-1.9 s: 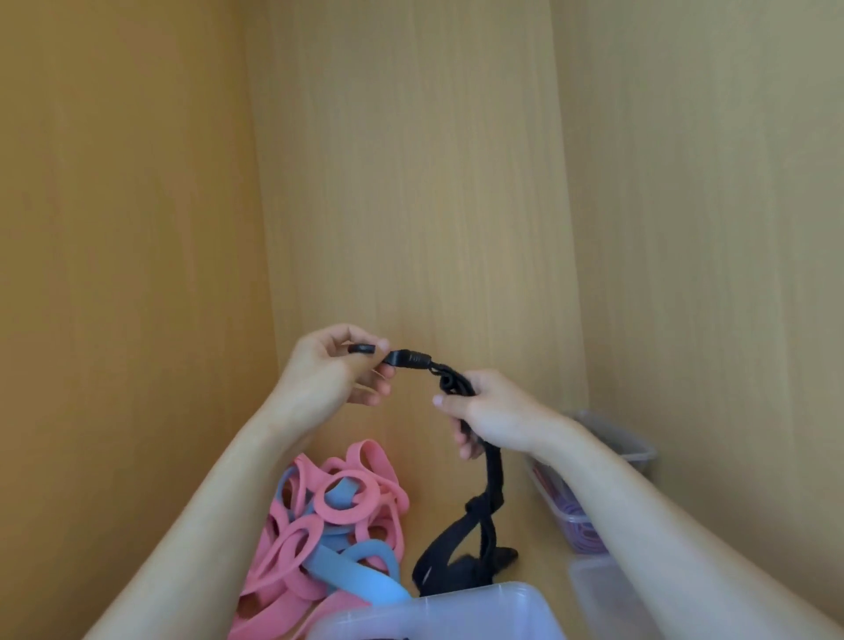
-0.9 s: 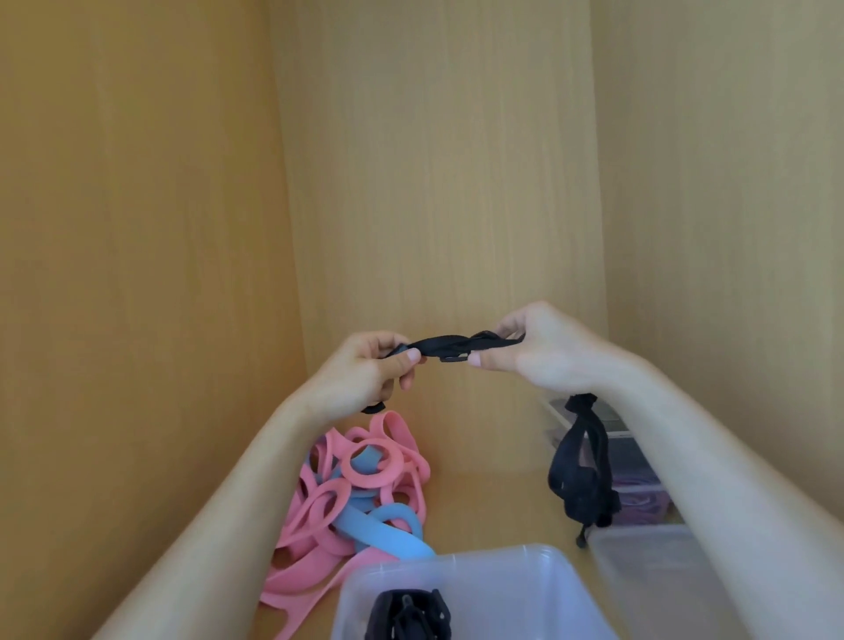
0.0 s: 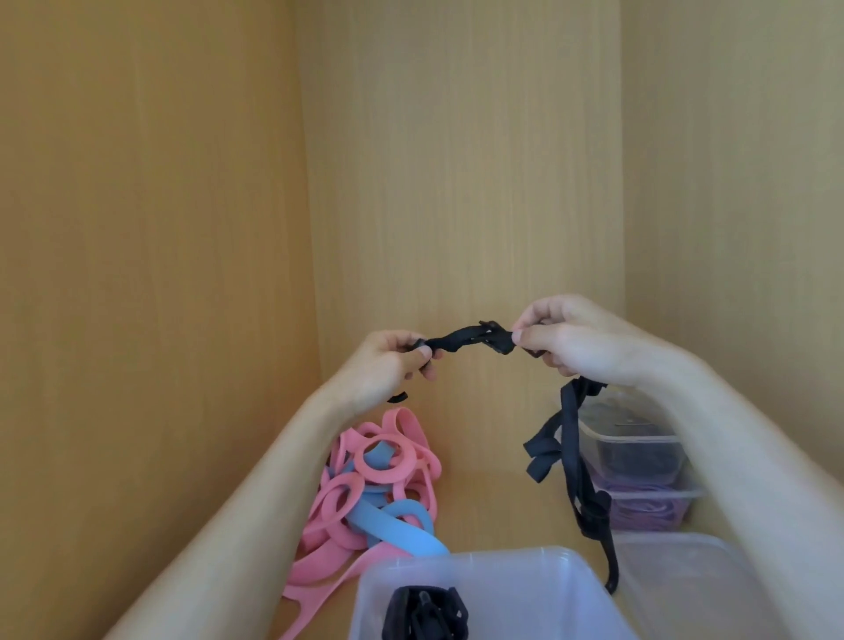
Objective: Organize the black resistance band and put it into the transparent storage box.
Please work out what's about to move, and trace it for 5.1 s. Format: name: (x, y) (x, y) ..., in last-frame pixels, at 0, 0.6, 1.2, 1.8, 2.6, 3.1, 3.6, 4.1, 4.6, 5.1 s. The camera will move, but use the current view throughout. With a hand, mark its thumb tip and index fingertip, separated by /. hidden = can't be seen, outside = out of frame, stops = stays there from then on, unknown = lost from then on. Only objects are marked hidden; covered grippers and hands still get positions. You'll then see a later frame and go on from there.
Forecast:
black strap resistance band with hooks: (561, 396) (496, 419) (482, 390) (495, 396) (440, 361) (459, 350) (461, 387) (466, 383) (458, 353) (437, 325)
left hand: (425, 348)/(438, 362) (396, 328)/(391, 312) (461, 345)/(472, 338) (437, 403)/(450, 392) (387, 338)/(390, 324) (428, 330)/(454, 320) (438, 389)/(444, 377) (431, 379)/(433, 363) (405, 341)/(410, 331) (385, 322)/(388, 309)
right hand: (511, 337)/(509, 347) (462, 366)/(462, 393) (473, 384)/(483, 404) (488, 346)/(492, 356) (433, 372)/(455, 390) (453, 372)/(470, 399) (491, 387)/(486, 391) (512, 380)/(492, 373) (462, 360)/(459, 343) (472, 367)/(458, 366)

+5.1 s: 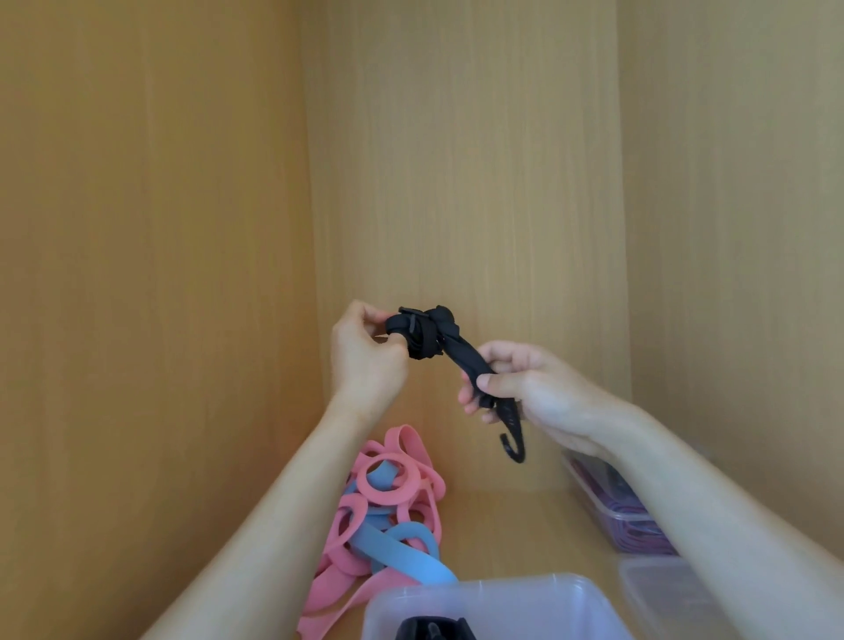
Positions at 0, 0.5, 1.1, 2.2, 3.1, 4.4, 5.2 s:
black strap resistance band with hooks: (442, 343) (474, 330) (491, 441) (487, 410) (447, 337) (491, 403) (545, 546)
left hand: (389, 339)/(392, 327) (451, 331)/(444, 314) (469, 424)/(468, 412) (463, 415)/(464, 401) (420, 352)/(440, 333) (463, 391)/(465, 367) (480, 408)/(524, 410)
right hand: (478, 385)/(464, 385) (457, 417)/(451, 419) (523, 421)/(517, 432) (491, 385)/(486, 387) (476, 357)/(489, 354) (492, 400)/(491, 387) (514, 533)/(525, 506)

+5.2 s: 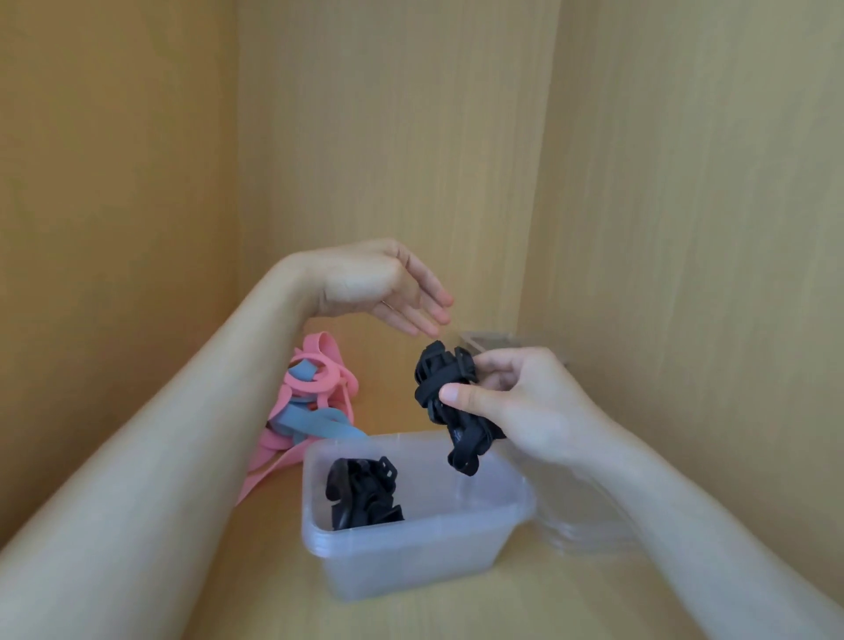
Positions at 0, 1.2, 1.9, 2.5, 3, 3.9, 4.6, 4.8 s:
black strap resistance band with hooks: (455, 402) (442, 488) (450, 486) stops
transparent plastic lid: (574, 495) (574, 495) (555, 475) (548, 423) (492, 344) (423, 379) (400, 461) (406, 462)
left hand: (410, 306)/(446, 310) (396, 331)/(409, 329) (398, 337)/(408, 337) (420, 347)/(439, 332) (436, 319)/(433, 320) (390, 325)/(385, 322) (327, 414)/(330, 429) (333, 424)/(332, 439)
right hand: (435, 391)/(442, 377) (418, 469)/(449, 458) (548, 514)/(576, 526) (586, 436)/(595, 450) (559, 324)/(558, 349) (509, 350)/(505, 350) (464, 406)/(459, 414) (467, 411)/(460, 420)

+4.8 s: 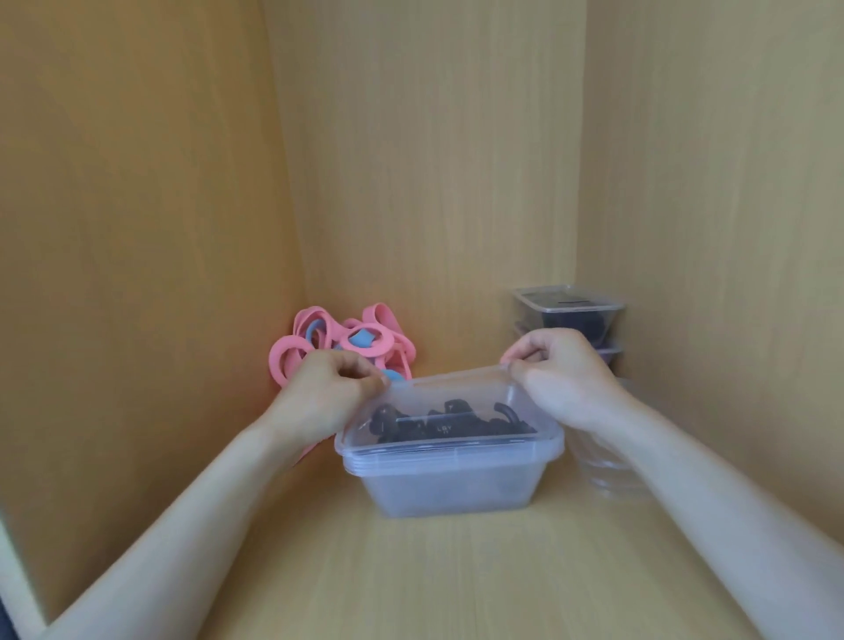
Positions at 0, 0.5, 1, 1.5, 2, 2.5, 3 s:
transparent plastic lid: (448, 410) (452, 413) (466, 417) (465, 416) (467, 417) stops
left hand: (382, 379)/(381, 392) (446, 393)/(421, 372) (452, 407)/(426, 369) (456, 406)/(435, 377) (469, 415)/(432, 375) (477, 414)/(438, 375) (475, 420)/(437, 377)
right hand: (508, 362)/(499, 370) (514, 368)/(498, 375) (515, 368)/(495, 381) (529, 371)/(498, 371) (522, 388)/(509, 397) (511, 379)/(498, 370) (506, 383)/(501, 400)

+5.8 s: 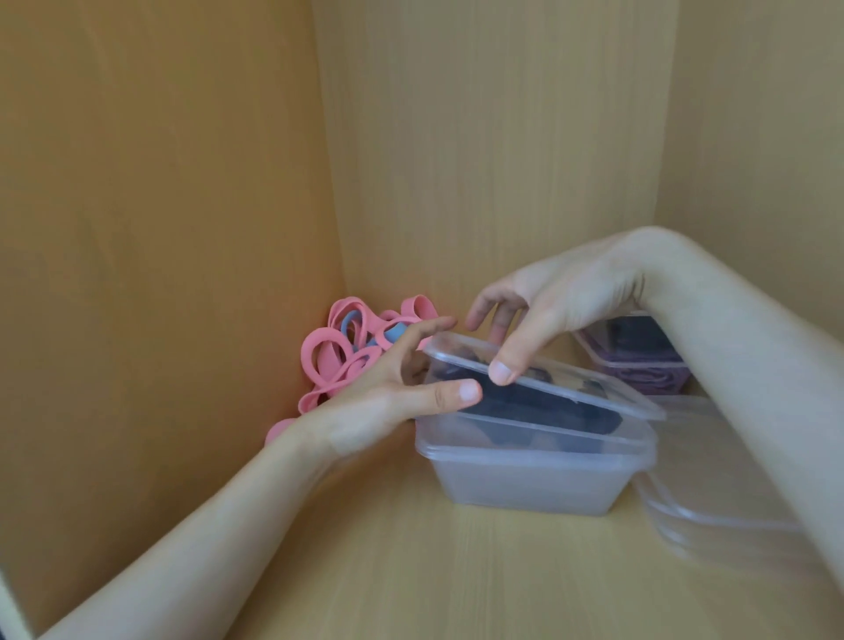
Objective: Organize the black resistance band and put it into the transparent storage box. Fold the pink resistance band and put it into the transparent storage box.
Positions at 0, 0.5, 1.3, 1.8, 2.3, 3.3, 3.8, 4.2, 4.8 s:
black strap resistance band with hooks: hidden (503, 316) (591, 242) (612, 256) (635, 272) stops
transparent storage box: hidden (469, 314) (618, 251) (643, 272) (638, 264) stops
transparent plastic lid: hidden (471, 282) (615, 231) (640, 253) stops
stack of empty transparent boxes: (534, 462) (534, 462) (534, 462) (534, 462) (534, 441) (474, 447) stops
pink resistance band with loop handles: (326, 359) (326, 359) (326, 359) (326, 359) (320, 341) (342, 338) (342, 342) (355, 350) (397, 265)
pink resistance band with loop handles: (400, 330) (400, 330) (400, 330) (400, 330) (400, 330) (400, 337) (392, 318) (390, 266) (474, 204)

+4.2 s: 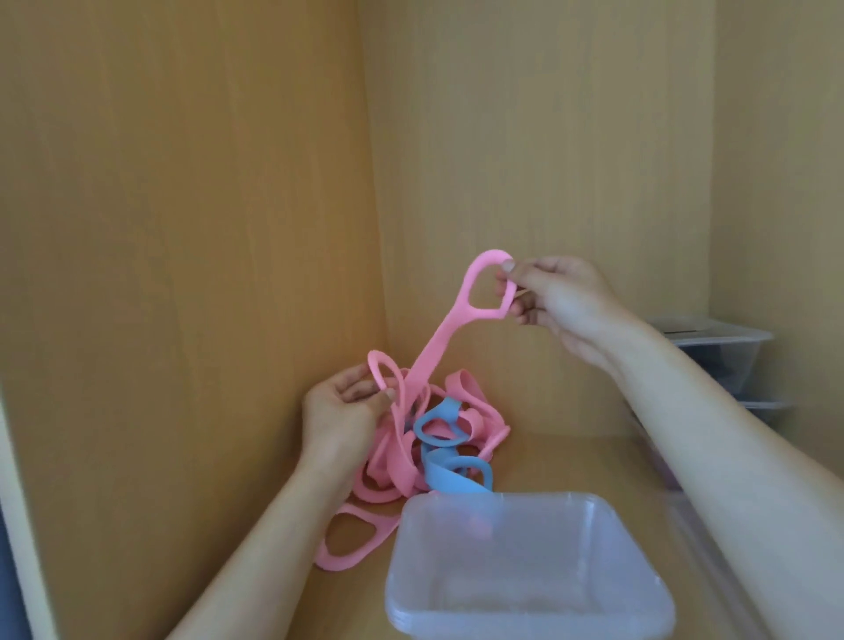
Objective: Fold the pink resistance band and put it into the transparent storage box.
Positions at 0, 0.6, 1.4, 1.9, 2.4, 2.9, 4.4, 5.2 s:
pink resistance band with loop handles: (398, 429) (445, 342) (549, 316) (576, 320) (571, 333) (591, 363) (577, 378) (559, 364)
pink resistance band with loop handles: (435, 350) (518, 300) (585, 331) (591, 340) (576, 351) (587, 367) (561, 378) (557, 371)
pink resistance band with loop handles: hidden hidden (444, 399) (444, 399) (444, 399) (444, 399) (515, 334) (499, 344)
left hand: (391, 396)/(388, 367) (448, 252)/(456, 222) (543, 216)/(555, 181) (569, 190)/(571, 184) (586, 187)/(585, 192) (430, 360)/(439, 348) (517, 272)/(507, 271) (514, 286)/(515, 278)
right hand: (502, 270)/(495, 283) (590, 143)/(582, 163) (589, 199)/(557, 184) (594, 200)/(564, 185) (600, 210)/(586, 207) (601, 194)/(595, 193) (571, 234)/(562, 238) (561, 257)/(556, 251)

